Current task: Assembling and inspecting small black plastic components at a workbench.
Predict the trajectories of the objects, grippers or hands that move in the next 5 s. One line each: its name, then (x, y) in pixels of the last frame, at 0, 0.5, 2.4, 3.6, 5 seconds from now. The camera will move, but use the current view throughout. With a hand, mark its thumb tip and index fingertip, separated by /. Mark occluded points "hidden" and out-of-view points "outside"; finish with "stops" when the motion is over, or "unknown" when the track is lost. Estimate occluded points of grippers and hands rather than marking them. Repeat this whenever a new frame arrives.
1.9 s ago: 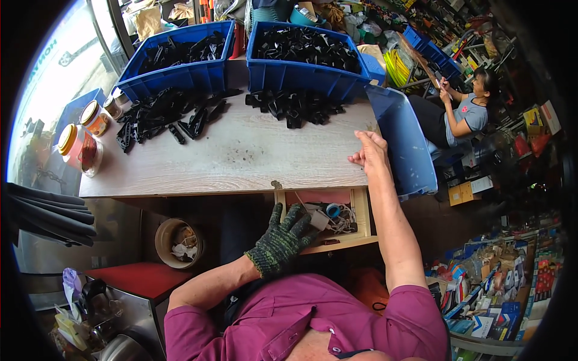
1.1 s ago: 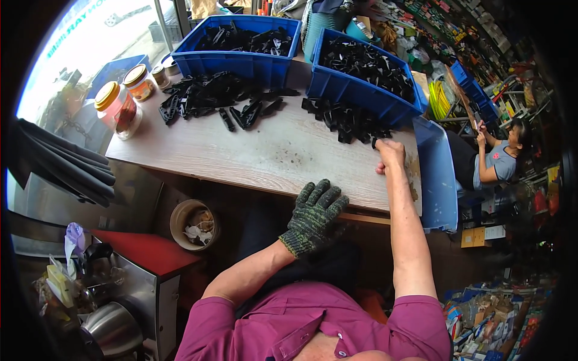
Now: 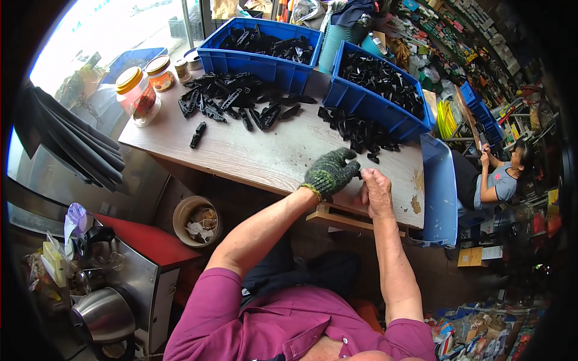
long black plastic part: (303, 99) (295, 104) (404, 168) hidden hidden
small black plastic clip: (360, 173) (366, 174) (410, 171) hidden hidden
long black plastic part: (290, 112) hidden (283, 118) (305, 141) (356, 182)
left hand: (354, 160)/(350, 154) (314, 113)/(305, 108) (296, 127)/(302, 113) (356, 184)/(354, 171) (348, 181)/(348, 175)
right hand: (365, 170)/(360, 175) (373, 168)/(368, 178) (416, 170)/(408, 178) (359, 166)/(358, 168) (375, 172)/(364, 176)

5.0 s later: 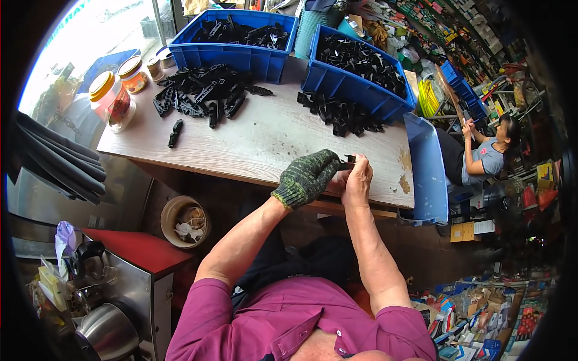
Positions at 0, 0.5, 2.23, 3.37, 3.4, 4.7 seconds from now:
long black plastic part: (235, 106) (235, 106) (233, 101) (282, 134) (282, 134) (333, 168)
small black plastic clip: hidden hidden (373, 130) (336, 161) (336, 162) (344, 159)
left hand: (333, 166)/(333, 159) (337, 159)/(335, 152) (254, 112)/(252, 109) (327, 164)/(335, 149) (328, 165)/(335, 150) (320, 171)/(325, 161)
right hand: (361, 153)/(350, 159) (356, 157)/(350, 167) (372, 130)/(377, 127) (337, 160)/(334, 163) (337, 160)/(334, 163) (353, 154)/(347, 164)

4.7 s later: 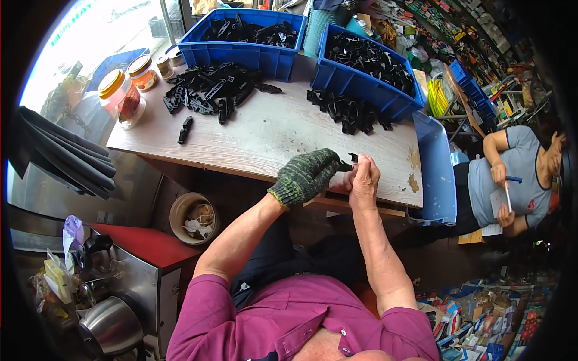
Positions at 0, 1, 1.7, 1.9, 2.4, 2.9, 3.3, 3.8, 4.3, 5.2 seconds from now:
long black plastic part: (342, 166) (355, 165) (388, 141) (420, 148) hidden hidden hidden hidden hidden hidden
small black plastic clip: (353, 157) (364, 165) (395, 143) hidden hidden hidden hidden hidden hidden hidden
long black plastic part: (185, 130) (185, 130) (244, 147) (262, 151) (306, 145) (306, 145) (299, 143) (299, 143) (305, 145) (365, 171)
small black plastic clip: hidden hidden hidden hidden (386, 126) (387, 135) (363, 152) (346, 157) (347, 160) hidden
left hand: (329, 169)/(334, 160) (234, 124)/(226, 115) (244, 143)/(240, 133) (260, 148)/(260, 136) (302, 149)/(301, 143) (302, 149)/(300, 136) (327, 163)/(334, 148) (342, 159)/(343, 146) (306, 144)/(300, 131) (361, 169)/(357, 150)
right hand: (362, 153)/(356, 162) (369, 158)/(363, 168) (404, 140)/(397, 150) (434, 142)/(427, 149) (391, 132)/(394, 129) (388, 135)/(389, 135) (368, 148)/(367, 151) (349, 156)/(344, 155) (353, 155)/(347, 162) (371, 161)/(365, 169)

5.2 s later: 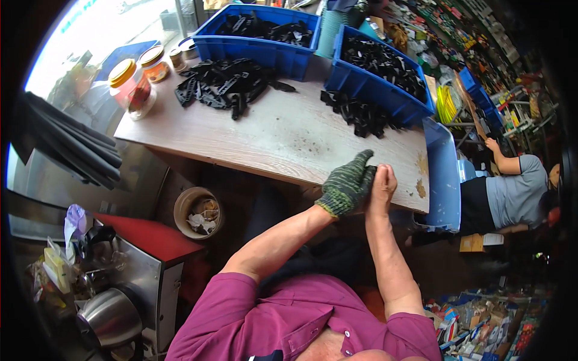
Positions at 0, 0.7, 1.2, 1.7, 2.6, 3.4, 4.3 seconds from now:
long black plastic part: (374, 173) (369, 167) (424, 153) hidden hidden hidden hidden
small black plastic clip: hidden (378, 167) (428, 156) hidden hidden hidden hidden
long black plastic part: (238, 108) (254, 109) (265, 109) (307, 139) (318, 136) (320, 135) (309, 135)
small black plastic clip: hidden hidden hidden hidden (386, 140) (386, 139) (346, 165)
left hand: (371, 171)/(368, 152) (257, 116)/(259, 108) (267, 109)/(258, 106) (304, 140)/(303, 132) (319, 138)/(310, 135) (315, 135)/(315, 125) (339, 174)/(340, 166)
right hand: (380, 164)/(374, 172) (385, 160)/(376, 173) (434, 153)/(427, 155) (401, 128)/(399, 134) (391, 138)/(393, 140) (381, 144)/(387, 145) (348, 161)/(345, 174)

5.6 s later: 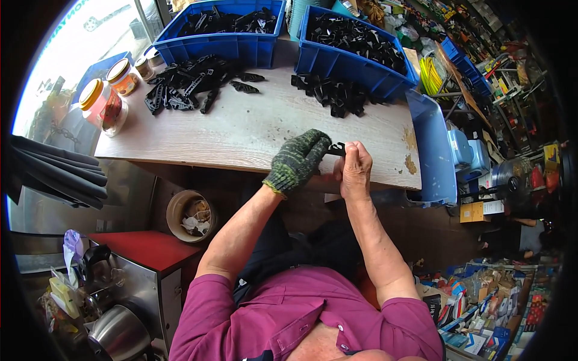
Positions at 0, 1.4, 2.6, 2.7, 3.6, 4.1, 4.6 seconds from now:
long black plastic part: (209, 101) hidden (289, 123) (289, 124) (289, 121) (280, 119) (280, 119)
small black plastic clip: hidden hidden (378, 103) (378, 103) (382, 115) (341, 134) (336, 135)
left hand: (321, 154)/(328, 143) (228, 101)/(220, 92) (279, 128)/(282, 117) (280, 128)/(284, 118) (283, 124)/(285, 116) (322, 139)/(316, 130) (327, 141)/(325, 132)
right hand: (349, 143)/(347, 158) (356, 142)/(350, 153) (384, 100)/(386, 110) (384, 99)/(386, 110) (375, 119)/(384, 117) (337, 140)/(338, 137) (331, 138)/(333, 137)

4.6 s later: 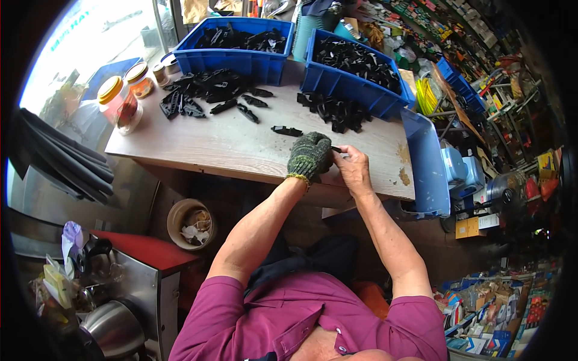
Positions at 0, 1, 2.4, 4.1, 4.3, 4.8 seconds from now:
long black plastic part: (286, 131) (335, 162) hidden hidden hidden hidden
small black plastic clip: (336, 149) (349, 154) hidden hidden hidden hidden
long black plastic part: (247, 113) (247, 113) (290, 131) (294, 133) (302, 134) (339, 158)
small black plastic clip: hidden hidden (363, 131) (342, 152) (348, 151) (348, 154)
left hand: (328, 154)/(326, 146) (328, 166)/(327, 155) (295, 141)/(301, 131) (291, 132)/(284, 124) (296, 138)/(294, 133) (329, 155)/(331, 148)
right hand: (331, 151)/(333, 151) (359, 150)/(347, 155) (365, 129)/(367, 134) (348, 147)/(343, 158) (357, 145)/(347, 151) (359, 149)/(348, 154)

